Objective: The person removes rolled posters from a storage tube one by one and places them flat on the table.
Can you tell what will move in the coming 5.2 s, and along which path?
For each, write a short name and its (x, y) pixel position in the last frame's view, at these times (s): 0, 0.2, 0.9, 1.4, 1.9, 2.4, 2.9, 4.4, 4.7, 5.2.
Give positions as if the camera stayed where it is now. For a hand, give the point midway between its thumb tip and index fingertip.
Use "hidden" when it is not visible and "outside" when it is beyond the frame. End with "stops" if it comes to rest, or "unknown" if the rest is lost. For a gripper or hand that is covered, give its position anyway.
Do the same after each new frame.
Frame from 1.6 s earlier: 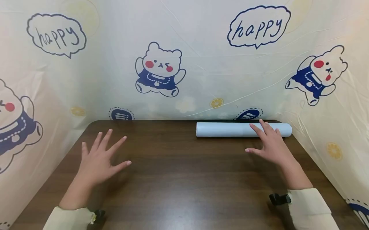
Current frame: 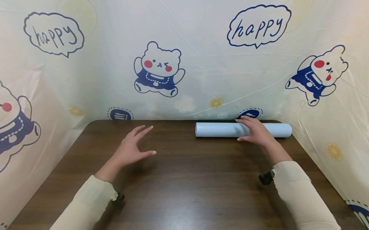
light blue storage tube: (243, 130) (243, 130) (243, 130) (244, 130) (244, 133) (245, 135) (244, 138) (230, 144) (232, 145) (233, 146)
left hand: (149, 139) (151, 139) (159, 137) (162, 137) (164, 138) unknown
right hand: (232, 130) (231, 130) (226, 129) (226, 130) (225, 133) (225, 134) (225, 138) (216, 146) stops

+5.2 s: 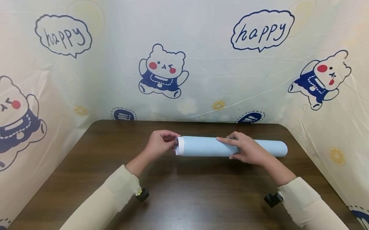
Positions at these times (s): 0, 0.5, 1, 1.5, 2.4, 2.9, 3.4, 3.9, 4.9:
light blue storage tube: (236, 148) (238, 148) (243, 148) (246, 149) (244, 154) (249, 153) (252, 155) (246, 156) (256, 156)
white-backed racing poster: (180, 146) (175, 147) (174, 146) (175, 149) (176, 155) (177, 153) (176, 154) (170, 155) (153, 155)
left hand: (174, 141) (162, 141) (155, 138) (163, 140) (170, 157) (153, 155) (155, 154) (173, 156) (156, 155)
right hand: (219, 149) (220, 150) (224, 150) (224, 151) (222, 156) (227, 155) (227, 156) (223, 157) (232, 157)

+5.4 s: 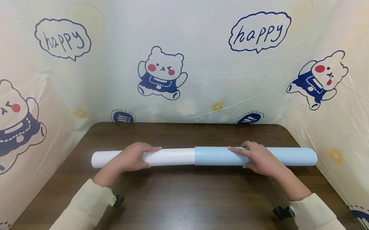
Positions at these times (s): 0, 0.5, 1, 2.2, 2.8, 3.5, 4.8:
light blue storage tube: (257, 157) (258, 157) (261, 156) (277, 157) (287, 161) (299, 157) (299, 160)
white-backed racing poster: (147, 158) (143, 157) (141, 156) (134, 155) (132, 156) (131, 156) (134, 156)
left hand: (150, 157) (147, 157) (144, 156) (133, 154) (132, 154) (131, 153) (134, 154)
right hand: (232, 158) (233, 157) (235, 156) (252, 149) (263, 146) (280, 145) (279, 146)

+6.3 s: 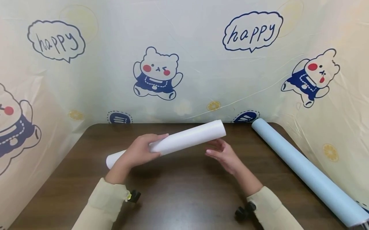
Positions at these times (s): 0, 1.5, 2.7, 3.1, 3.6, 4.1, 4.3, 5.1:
white-backed racing poster: (165, 146) (197, 137) (190, 157) (192, 162) (194, 164) stops
left hand: (160, 145) (180, 149) (182, 151) (182, 156) (188, 164) (190, 166) (187, 167) (180, 169)
right hand: (203, 144) (198, 129) (193, 141) (192, 151) (196, 152) (200, 153) (202, 153) (205, 152)

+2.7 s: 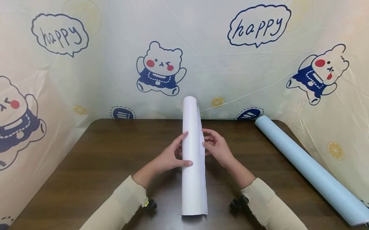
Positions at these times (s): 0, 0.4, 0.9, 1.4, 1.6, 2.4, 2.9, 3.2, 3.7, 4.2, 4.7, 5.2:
white-backed racing poster: (193, 153) (194, 159) (196, 161) (195, 162) (196, 162) (196, 162) (198, 161) (197, 162) (193, 163) (190, 162) stops
left hand: (185, 147) (185, 153) (190, 160) (192, 163) (190, 163) (183, 165) (179, 165) (175, 167) (164, 167) (152, 169) (143, 169) (134, 163)
right hand: (196, 138) (195, 147) (198, 148) (203, 150) (205, 150) (208, 149) (213, 150) (218, 151) (224, 151) (229, 152) (234, 152) (239, 152)

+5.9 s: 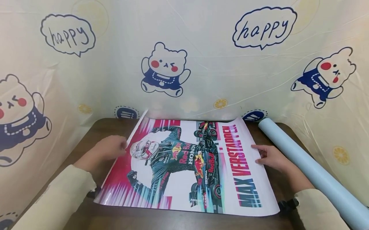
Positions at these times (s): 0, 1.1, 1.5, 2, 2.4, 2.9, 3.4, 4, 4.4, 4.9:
white-backed racing poster: (188, 161) (193, 160) (195, 158) (193, 160) (193, 158) (193, 158) (193, 156) (193, 156) (193, 154) (194, 158)
left hand: (120, 152) (117, 155) (117, 156) (113, 155) (111, 157) (112, 159) (109, 154) (107, 163) (106, 161) (106, 168)
right hand: (247, 154) (261, 163) (269, 162) (268, 157) (269, 157) (267, 160) (268, 157) (270, 165) (272, 162) (273, 171)

